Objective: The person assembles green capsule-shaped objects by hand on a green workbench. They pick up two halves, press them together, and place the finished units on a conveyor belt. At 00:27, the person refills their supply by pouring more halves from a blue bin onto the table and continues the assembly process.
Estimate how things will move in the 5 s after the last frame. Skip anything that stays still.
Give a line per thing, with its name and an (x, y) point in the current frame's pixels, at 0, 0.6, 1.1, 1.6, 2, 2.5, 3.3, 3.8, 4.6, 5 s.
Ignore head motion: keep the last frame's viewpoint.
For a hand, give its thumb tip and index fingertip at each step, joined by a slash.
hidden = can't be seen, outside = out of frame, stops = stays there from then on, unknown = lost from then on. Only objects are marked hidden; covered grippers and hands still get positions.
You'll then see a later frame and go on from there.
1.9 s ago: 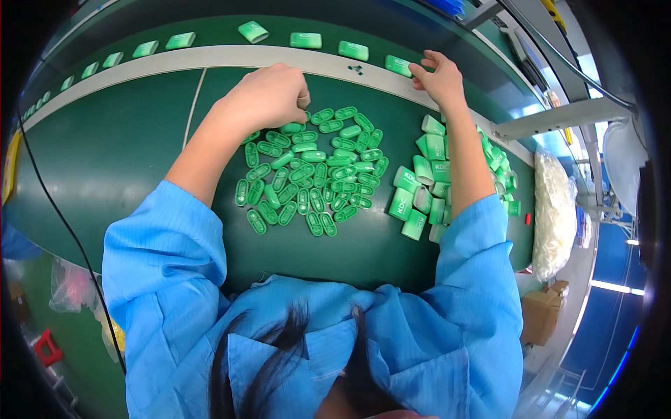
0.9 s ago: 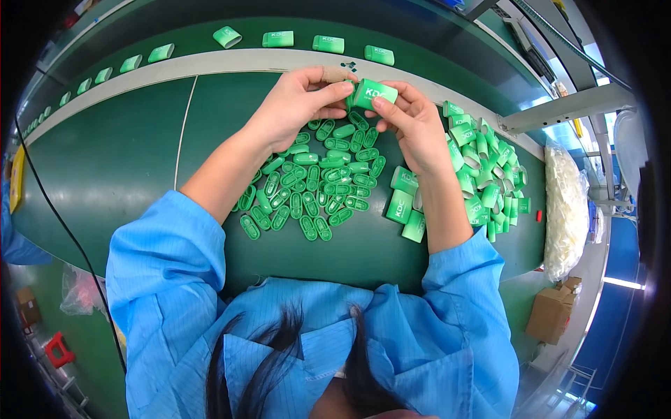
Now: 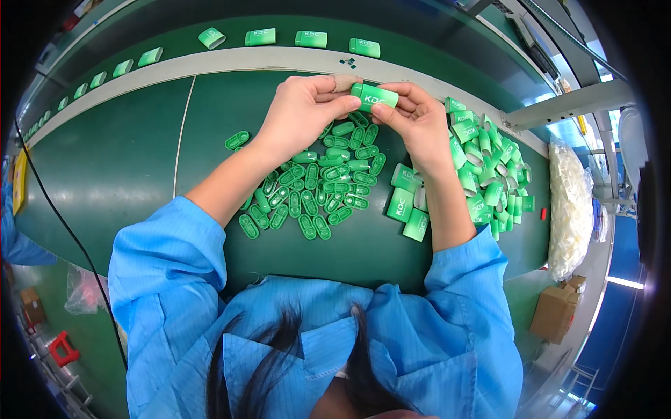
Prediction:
green KDC sleeve: (379, 98) (369, 102) (395, 47) (355, 40) stops
green KDC sleeve: hidden hidden hidden (439, 142) (384, 96) (373, 94) (371, 95) (403, 54) (351, 43) (351, 43)
green KDC sleeve: hidden hidden hidden hidden hidden hidden hidden hidden (378, 91) (396, 101)
green oval cap: hidden hidden hidden hidden (322, 99) (343, 85) hidden hidden hidden hidden
green oval cap: hidden hidden hidden hidden hidden hidden hidden (336, 110) (314, 90) (301, 80)
left hand: (356, 103)/(356, 85) (353, 109)/(358, 82) (317, 96)/(317, 88) (326, 103)/(321, 89) (324, 111)/(330, 93) (347, 95)/(351, 84) (354, 119)/(345, 83) (336, 113)/(333, 93) (304, 77)/(313, 71) (303, 94)/(307, 77)
right hand: (374, 108)/(378, 90) (375, 110)/(380, 93) (399, 48)/(407, 43) (438, 147)/(445, 124) (389, 104)/(393, 86) (376, 101)/(374, 86) (368, 105)/(376, 88) (409, 57)/(416, 52) (335, 94)/(346, 70) (354, 111)/(359, 90)

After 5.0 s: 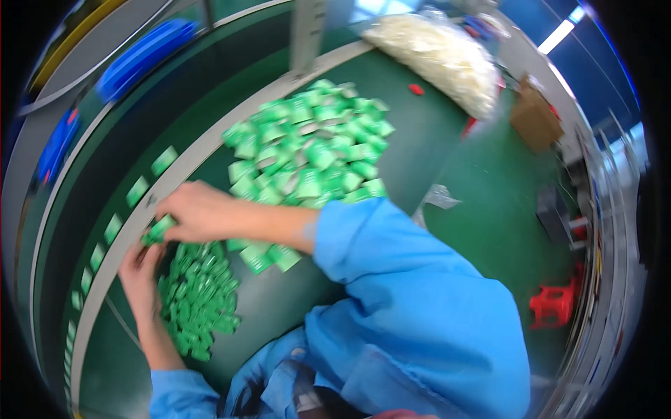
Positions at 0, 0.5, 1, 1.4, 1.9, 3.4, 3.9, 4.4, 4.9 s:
green KDC sleeve: (160, 228) (171, 225) (172, 225) (171, 226) (174, 222) (159, 167) stops
green KDC sleeve: hidden hidden hidden hidden hidden (168, 222) (171, 222) (168, 232) (169, 182)
green oval cap: (147, 240) (160, 234) (161, 234) (162, 235) (165, 231) hidden hidden hidden hidden
left hand: (154, 247)/(149, 232) (164, 242)/(159, 230) (166, 242)/(159, 230) (168, 245)/(154, 229) (174, 242)/(155, 222) (167, 226)/(170, 211) (178, 228)/(169, 214) (184, 231)/(171, 215) (164, 233)/(146, 214)
right hand: (172, 235)/(164, 219) (176, 232)/(171, 225) (174, 231)/(169, 219) (176, 231)/(171, 217) (177, 227)/(172, 212) (186, 216)/(177, 202) (190, 216)/(181, 204) (192, 223)/(180, 208) (183, 174)/(179, 158)

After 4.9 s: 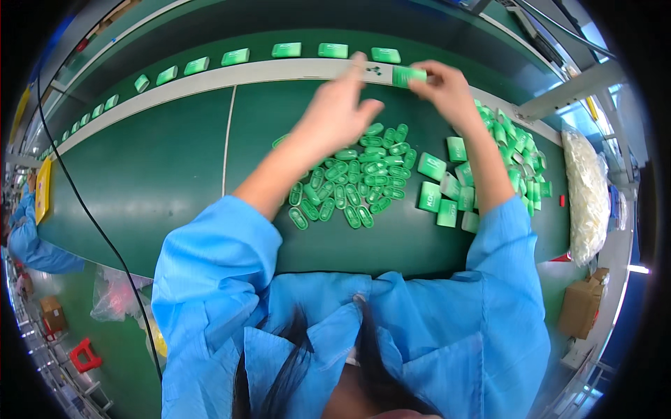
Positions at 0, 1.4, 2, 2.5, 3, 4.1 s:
green KDC sleeve: (409, 76) (356, 48) stops
green KDC sleeve: hidden (425, 87) (430, 85) (425, 96) (426, 92) (395, 56)
left hand: (368, 102)/(366, 73) (405, 91)/(409, 85) (400, 91)/(403, 84) (403, 98)/(404, 84) (410, 101)/(412, 78) (388, 93)/(396, 85)
right hand: (413, 84)/(416, 69) (418, 97)/(416, 77) (425, 93)/(426, 80) (418, 104)/(414, 95) (423, 105)/(421, 90) (461, 107)/(471, 99)

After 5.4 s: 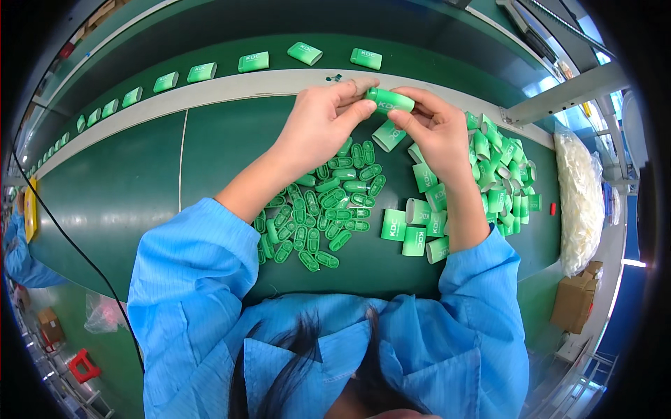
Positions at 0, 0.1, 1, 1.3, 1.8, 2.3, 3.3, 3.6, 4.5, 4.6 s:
green KDC sleeve: (392, 102) (388, 104) (324, 65) stops
green KDC sleeve: (389, 135) (389, 135) (389, 135) (372, 122) (390, 103) (388, 106) (382, 101) (378, 110) (375, 70) (375, 70)
green oval cap: hidden hidden (353, 97) (351, 85) (366, 93) (370, 101) (375, 96) hidden hidden hidden
left hand: (370, 104)/(373, 84) (367, 109)/(370, 87) (362, 105)/(354, 92) (362, 95)/(361, 88) (367, 103)/(365, 91) (372, 114)/(369, 92) (378, 109)/(378, 76) (374, 114)/(373, 93) (353, 111)/(350, 96) (358, 104)/(361, 84)
right hand: (393, 113)/(392, 93) (390, 114)/(391, 95) (396, 120)/(417, 122) (375, 126)/(389, 110) (385, 112)/(383, 94) (389, 116)/(388, 97) (394, 110)/(397, 94) (387, 119)/(390, 100) (424, 106)/(447, 116) (421, 140)/(448, 149)

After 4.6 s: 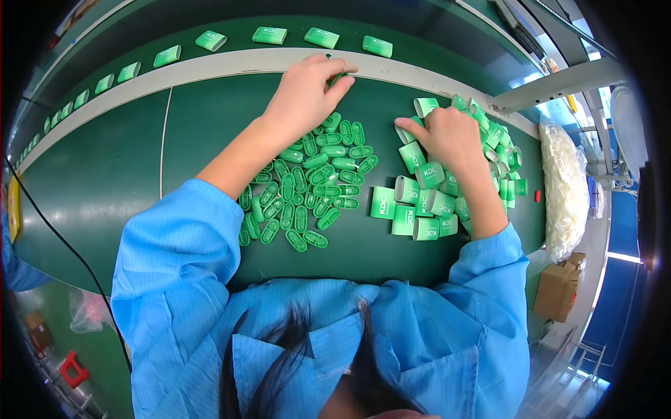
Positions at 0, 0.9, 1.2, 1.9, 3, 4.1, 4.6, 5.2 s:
green KDC sleeve: (409, 130) (384, 96) (384, 96) (386, 48) (299, 40) stops
green KDC sleeve: (426, 107) (426, 107) (426, 107) (426, 107) (385, 98) (369, 69) (363, 46) (363, 46)
green KDC sleeve: hidden hidden hidden hidden hidden hidden (446, 129) (385, 97)
green oval cap: (337, 79) (362, 85) (362, 91) hidden hidden hidden hidden hidden
green oval cap: hidden hidden hidden (326, 121) (356, 78) hidden hidden hidden
green oval cap: hidden hidden hidden hidden hidden hidden (305, 119) (359, 83)
left hand: (345, 84)/(348, 64) (359, 94)/(361, 82) (361, 104)/(362, 81) (316, 117)/(327, 103) (357, 87)/(359, 83) (349, 82)/(345, 49) (297, 121)/(303, 106) (360, 90)/(363, 82)
right hand: (409, 123)/(437, 133) (382, 101)/(379, 89) (383, 105)/(383, 88) (388, 48)/(394, 49) (380, 107)/(377, 97) (375, 78)/(377, 64) (409, 98)/(425, 94) (388, 100)/(383, 86)

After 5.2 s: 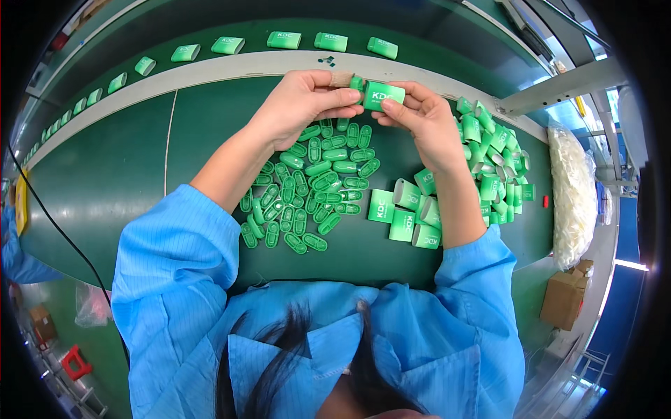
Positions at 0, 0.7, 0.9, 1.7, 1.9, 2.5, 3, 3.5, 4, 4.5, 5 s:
green KDC sleeve: (384, 97) (384, 98) (379, 97) (359, 38) stops
green KDC sleeve: hidden hidden hidden (451, 130) (450, 128) (383, 94) (388, 94) (380, 94) (414, 51) (402, 49) (402, 49)
green KDC sleeve: hidden hidden hidden hidden hidden hidden hidden hidden hidden (457, 103) (435, 106)
green oval cap: hidden hidden hidden hidden (345, 104) (360, 84) (368, 90) (365, 90) hidden hidden hidden
pile of green oval caps: (308, 186) (308, 186) (308, 186) (308, 186) (308, 186) (308, 186) (308, 186) (308, 186) (321, 186) (325, 174) (327, 168)
left hand: (357, 91)/(362, 83) (368, 104)/(367, 85) (366, 115)/(360, 79) (339, 115)/(342, 102) (335, 108)/(341, 91) (363, 92)/(364, 74) (366, 101)/(369, 75) (363, 106)/(362, 74) (323, 213)/(327, 160) (364, 132)/(366, 99) (338, 93)/(343, 81)
right hand: (386, 101)/(382, 87) (384, 107)/(386, 87) (381, 106)/(386, 88) (449, 119)/(439, 95) (456, 136)/(443, 109) (381, 100)/(381, 81) (385, 107)/(390, 84) (380, 104)/(385, 84) (426, 52)/(434, 43) (457, 99)/(467, 90) (438, 106)/(434, 88)

